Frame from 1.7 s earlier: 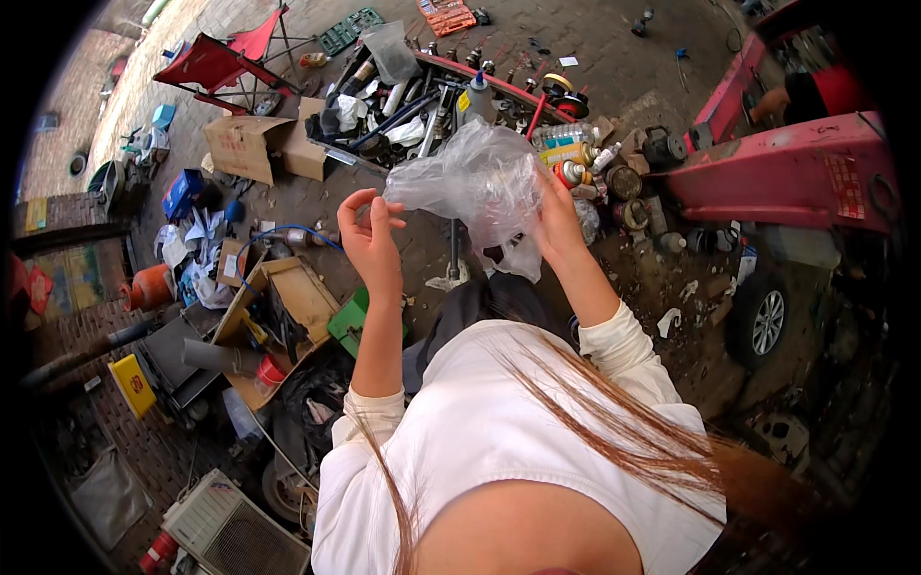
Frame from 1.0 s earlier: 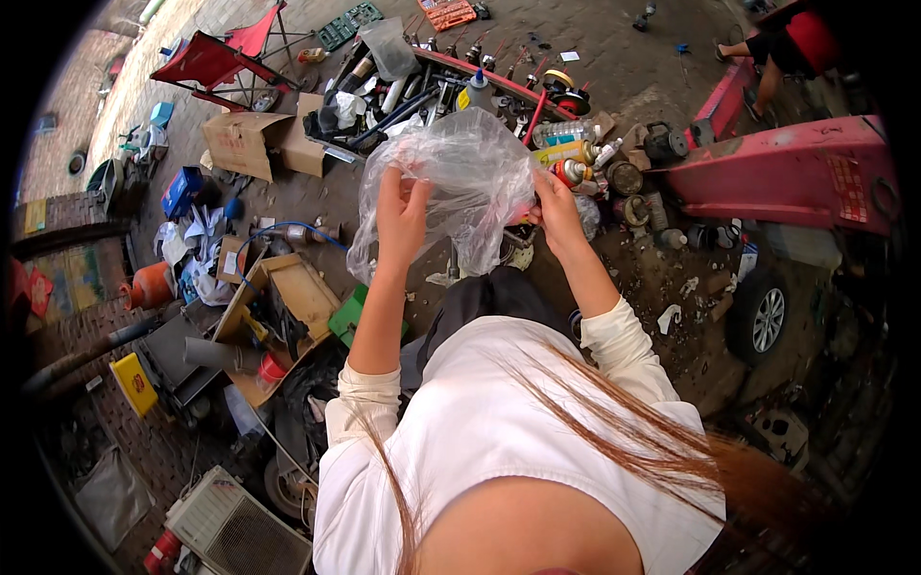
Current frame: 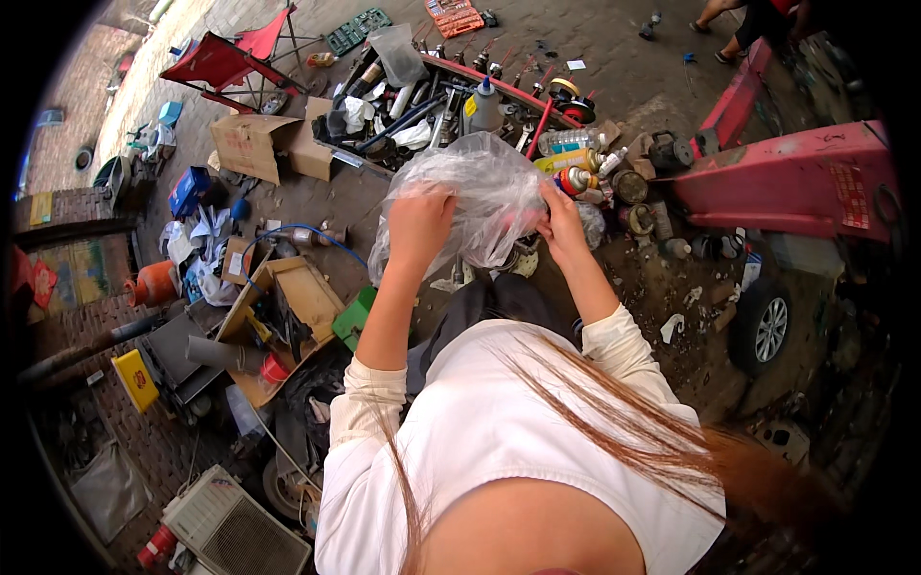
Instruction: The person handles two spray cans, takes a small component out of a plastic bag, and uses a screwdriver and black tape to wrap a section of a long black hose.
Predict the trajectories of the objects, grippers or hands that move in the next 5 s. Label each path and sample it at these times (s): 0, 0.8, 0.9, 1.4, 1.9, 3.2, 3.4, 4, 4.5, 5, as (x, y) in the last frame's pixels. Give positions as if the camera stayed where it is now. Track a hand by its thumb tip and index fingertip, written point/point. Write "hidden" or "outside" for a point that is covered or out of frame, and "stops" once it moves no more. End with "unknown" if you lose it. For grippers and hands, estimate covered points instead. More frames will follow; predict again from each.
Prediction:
clear plastic bag: (463, 201) (463, 232) (468, 228) (479, 238) (465, 242) (275, 307) (264, 278) (300, 99) stops
small black and brass component: hidden hidden hidden hidden (500, 211) (397, 218) (419, 226) (352, 199) (323, 163) (332, 150)
dark tape roll: hidden (419, 186) (419, 186) (419, 186) (419, 186) (419, 186) (419, 186) (419, 186) (427, 181) (450, 127)
left hand: (451, 202)/(452, 187) (479, 225)/(484, 203) (483, 226)/(483, 208) (505, 224)/(500, 206) (482, 230)/(477, 210) (278, 284)/(273, 271) (263, 272)/(260, 265) (340, 173)/(350, 180) (329, 139)/(331, 147) (345, 132)/(346, 136)
right hand: (543, 184)/(535, 187) (527, 192)/(528, 199) (534, 191)/(532, 196) (542, 186)/(527, 190) (514, 188)/(496, 193) (403, 214)/(405, 213) (425, 216)/(426, 221) (365, 200)/(373, 199) (419, 204)/(428, 197) (462, 134)/(467, 138)

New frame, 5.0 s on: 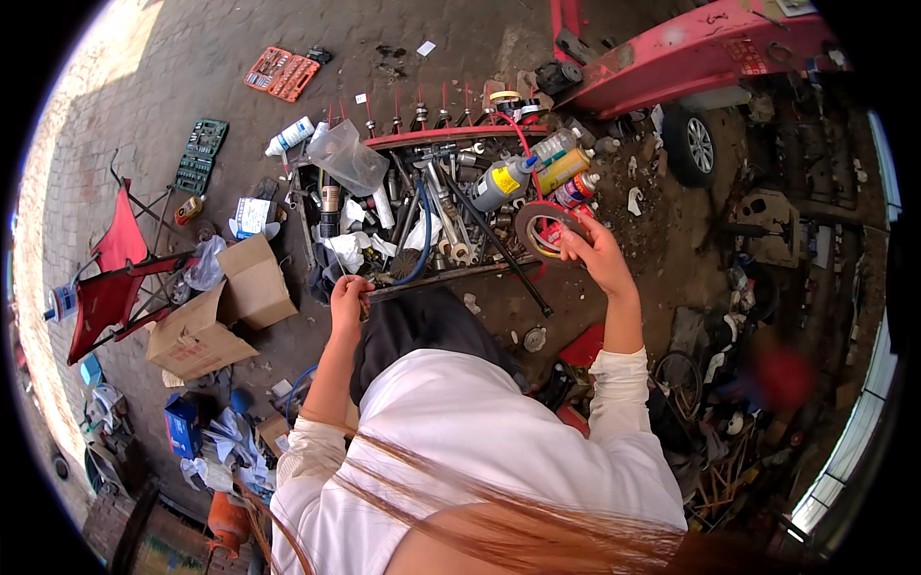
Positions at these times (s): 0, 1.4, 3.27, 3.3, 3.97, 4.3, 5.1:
dark tape roll: (548, 231) (504, 110) (505, 102) stops
grey oil bottle with blue nozzle: (502, 183) (502, 183) (537, 246) (535, 245) (541, 245) (543, 248) (535, 255)
left hand: (358, 279)/(361, 281) (385, 300)/(387, 300) (466, 216)/(462, 212) (465, 209)/(462, 204) (458, 179)/(463, 158) (464, 176)/(459, 163) (490, 192)/(480, 191)
right hand: (563, 232)/(557, 229) (498, 107)/(502, 97) (552, 259)/(556, 250) (550, 261)/(554, 251) (554, 265)/(558, 259) (556, 269)/(559, 262) (540, 280)/(549, 274)

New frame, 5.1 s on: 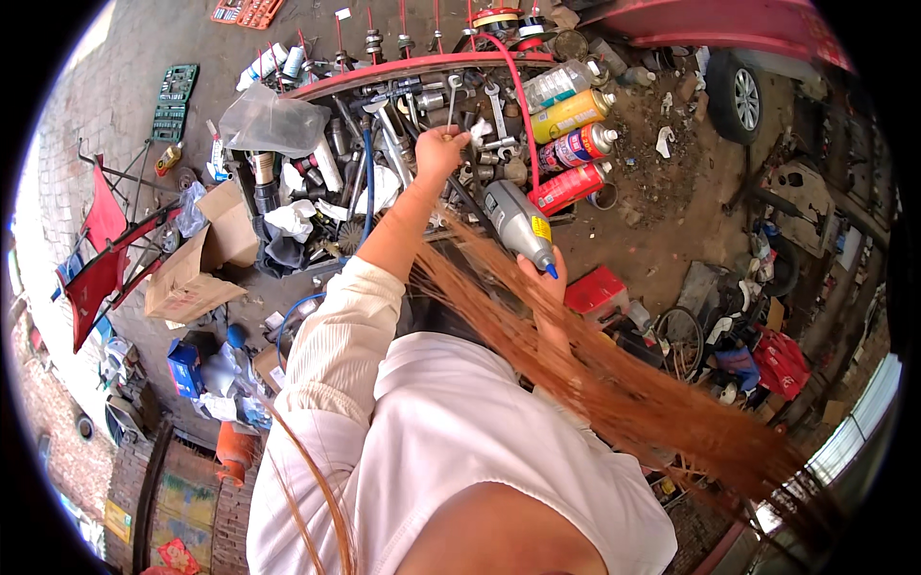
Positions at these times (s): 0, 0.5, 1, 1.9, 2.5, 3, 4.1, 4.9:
small black and brass component: hidden (389, 179) (372, 200) (306, 229) (260, 252) (272, 241) (290, 244) (297, 258)
grey oil bottle with blue nozzle: (518, 223) (515, 218) (515, 222) (517, 225) (517, 225) (517, 225) (523, 208) (520, 102)
short straight black hose: hidden (352, 128) (352, 133) (214, 265) (272, 225) (287, 228) (301, 223) (306, 240)
long black metal bar: (468, 201) (468, 201) (468, 201) (468, 201) (464, 182) (448, 194) (418, 209) (418, 209)
left hand: (468, 136)/(457, 132) (398, 138)/(412, 138) (381, 152)/(384, 151) (227, 285)/(223, 284) (273, 232)/(270, 228) (289, 226)/(282, 223) (305, 230)/(295, 226) (313, 247)/(303, 243)
right hand: (521, 255)/(536, 245) (518, 254)/(538, 241) (522, 260)/(547, 249) (452, 246)/(458, 237) (508, 261)/(528, 260) (477, 263)/(487, 267) (536, 208)/(553, 207) (537, 91)/(573, 98)

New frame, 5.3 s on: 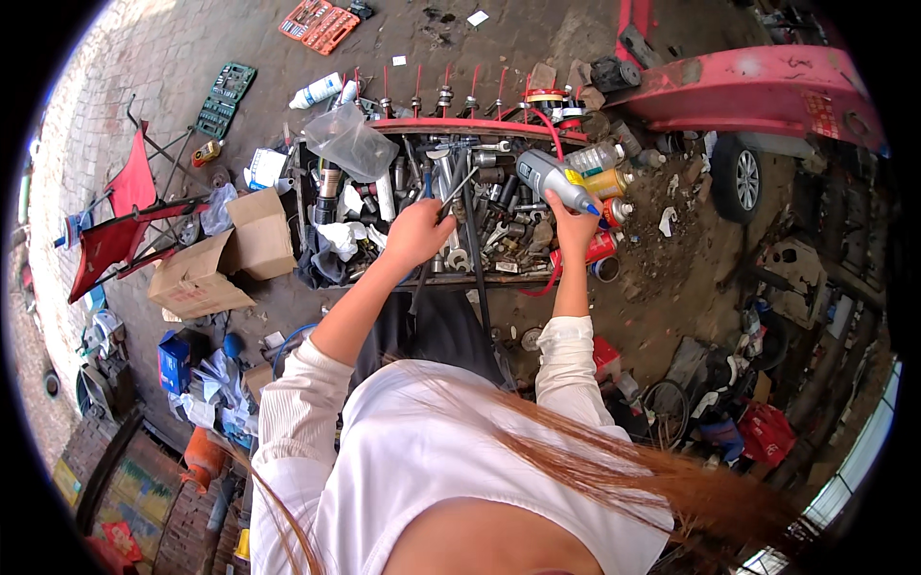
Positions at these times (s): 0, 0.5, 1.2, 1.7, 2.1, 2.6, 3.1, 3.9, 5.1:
small black and brass component: hidden hidden hidden hidden (466, 257) (433, 293) (430, 307) hidden hidden
grey oil bottle with blue nozzle: (554, 181) (597, 243) (568, 183) (551, 156) (554, 153) (537, 156) stops
short straight black hose: (429, 247) hidden hidden (472, 250) (473, 241) (452, 267) (456, 287) (428, 311) (370, 290)
tire inflator gauge with blue hose: (427, 190) (427, 190) (427, 190) (427, 190) (427, 190) (427, 190) (427, 190) (427, 190) (427, 315)
left hand: (449, 220)/(436, 221) (513, 179)/(528, 170) (483, 215)/(479, 208) (493, 225)/(487, 222) (484, 225)/(493, 227) (457, 255)/(467, 257) (462, 268)/(462, 261) (449, 334)/(459, 323) (368, 310)/(365, 290)
right hand: (550, 195)/(583, 190) (593, 273)/(626, 262) (566, 205)/(595, 198) (553, 167)/(576, 169) (554, 160)/(584, 162) (479, 269)/(473, 273) (474, 315)/(456, 316) (464, 352)/(450, 358) (483, 284)/(465, 301)

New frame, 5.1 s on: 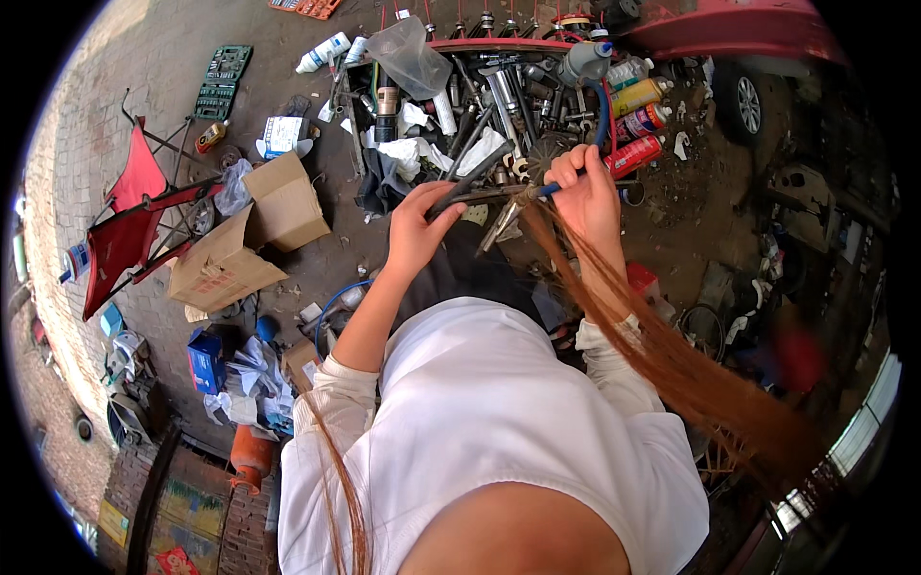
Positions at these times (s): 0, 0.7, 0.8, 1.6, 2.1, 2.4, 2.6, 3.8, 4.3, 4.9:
short straight black hose: (460, 187) (444, 103) (428, 89) (272, 68) (239, 58) (203, 21) outside outside (375, 9) (378, 20)
tire inflator gauge with blue hose: (540, 190) (525, 121) (518, 95) (450, 6) (415, 37) outside outside outside (391, 25) (390, 25)
left hand: (462, 208)/(454, 188) (456, 128)/(508, 163) (448, 98)/(497, 148) (299, 31)/(353, 12) (301, 36)/(335, 19) outside unknown
right hand: (593, 148)/(579, 166) (600, 36)/(573, 8) (580, 41)/outside (504, 15)/(493, 20) (490, 23)/(462, 39) outside outside outside (475, 18)/(469, 22) (486, 98)/(481, 103)

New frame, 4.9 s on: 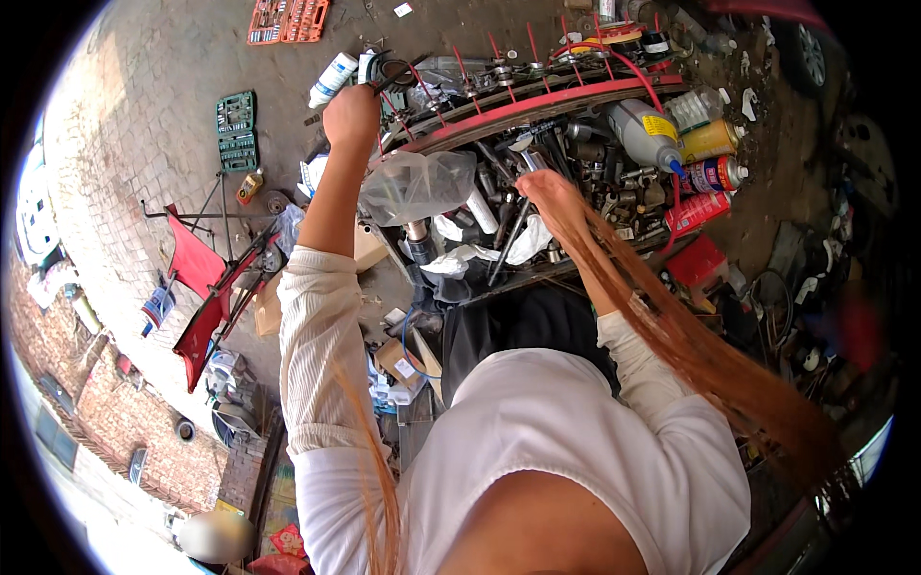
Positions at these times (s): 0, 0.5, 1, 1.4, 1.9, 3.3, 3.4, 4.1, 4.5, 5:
short straight black hose: (367, 91) (374, 107) (353, 260) (416, 284) (427, 289) (432, 291) (432, 291) (396, 287) (349, 232) (382, 206)
crumpled white rag: (453, 260) (453, 260) (444, 260) (448, 284) (458, 295) (464, 290) (464, 290) (451, 278) (451, 274) (467, 263)
cordless drill: (417, 237) (417, 237) (417, 237) (417, 237) (418, 224) (448, 221) stops
left hand: (371, 98)/(362, 100) (361, 124)/(360, 89) (366, 262)/(369, 257) (444, 288)/(427, 290) (448, 295)/(440, 290) (454, 296)/(438, 289) (454, 297)/(439, 290) (415, 290)/(410, 278) (338, 209)/(341, 214) (355, 173)/(358, 186)
right hand: (524, 182)/(520, 184) (523, 228)/(525, 226) (464, 276)/(465, 265) (477, 309)/(471, 300) (417, 238)/(440, 218) (442, 255)/(442, 253) (443, 254)/(444, 253) (448, 281)/(449, 275) (448, 293)/(449, 282) (512, 292)/(513, 285)

